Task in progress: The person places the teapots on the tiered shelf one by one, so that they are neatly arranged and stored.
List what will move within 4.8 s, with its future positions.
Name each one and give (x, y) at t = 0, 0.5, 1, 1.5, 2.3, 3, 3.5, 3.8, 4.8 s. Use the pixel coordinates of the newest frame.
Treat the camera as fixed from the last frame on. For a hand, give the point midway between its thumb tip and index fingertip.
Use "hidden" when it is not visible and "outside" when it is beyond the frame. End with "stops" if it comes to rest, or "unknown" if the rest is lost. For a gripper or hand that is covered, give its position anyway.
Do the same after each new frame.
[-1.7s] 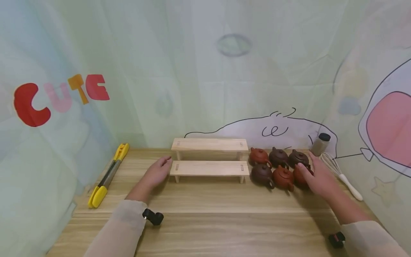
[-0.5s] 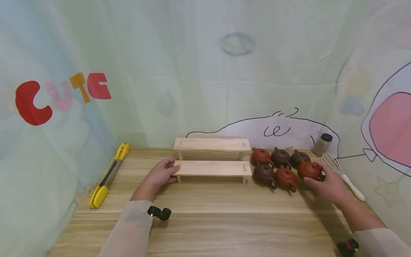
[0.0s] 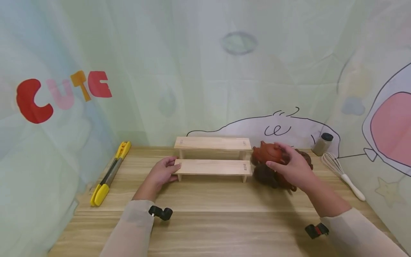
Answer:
red clay teapot: (270, 153) (228, 141) (198, 139) (192, 138) stops
red clay teapot: (284, 181) (284, 181) (284, 181) (284, 181) (284, 181) (284, 181) (284, 181) (286, 177) (285, 166)
right hand: (261, 151) (221, 140) (191, 136) (184, 135) (209, 149) (269, 160) (277, 170) (276, 174) (276, 164)

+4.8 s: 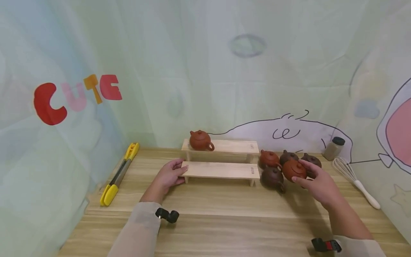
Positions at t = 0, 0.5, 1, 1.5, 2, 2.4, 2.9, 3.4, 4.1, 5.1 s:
red clay teapot: (294, 170) (267, 157) (233, 143) (222, 141) stops
right hand: (285, 167) (259, 154) (226, 140) (215, 137) (218, 137) (237, 145) (258, 160) (264, 166) (265, 173) (265, 168)

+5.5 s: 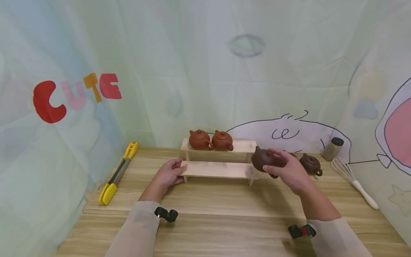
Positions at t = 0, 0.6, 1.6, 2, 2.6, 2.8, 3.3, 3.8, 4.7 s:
dark brown clay teapot: (263, 160) (247, 141) (243, 141) stops
dark brown clay teapot with ringed lid: (310, 165) (310, 165) (310, 165) (310, 165) (310, 165) (310, 165) (310, 164) (311, 164) (292, 164)
right hand: (256, 156) (240, 139) (242, 137) (267, 148) (308, 163) (311, 162) (302, 160) (302, 159) (282, 161)

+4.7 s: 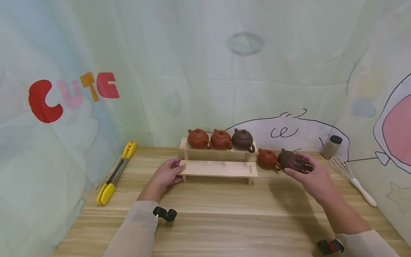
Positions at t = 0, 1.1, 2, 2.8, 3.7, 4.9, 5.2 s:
dark brown clay teapot with ringed lid: (291, 163) (206, 166) (199, 164) stops
right hand: (281, 159) (196, 163) (195, 160) (259, 161) (284, 155) stops

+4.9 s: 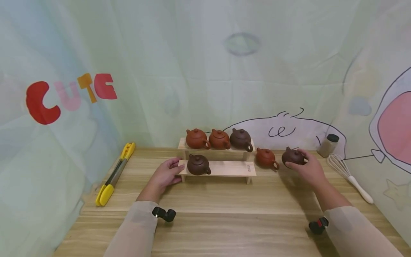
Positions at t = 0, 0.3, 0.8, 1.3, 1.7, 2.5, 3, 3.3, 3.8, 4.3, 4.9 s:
dark brown clay teapot: (292, 158) (292, 160) (277, 165) (246, 170) (230, 168) (222, 165) stops
right hand: (282, 154) (282, 156) (266, 161) (237, 167) (222, 165) (211, 160) (221, 162) (242, 164) (267, 158) (261, 156) (257, 155)

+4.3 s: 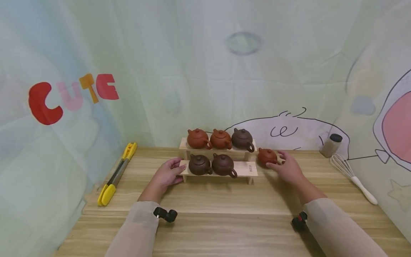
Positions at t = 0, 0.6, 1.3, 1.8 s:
red clay teapot: (267, 158) (267, 158) (271, 164) (256, 168)
right hand: (263, 156) (259, 155) (261, 160) (248, 165)

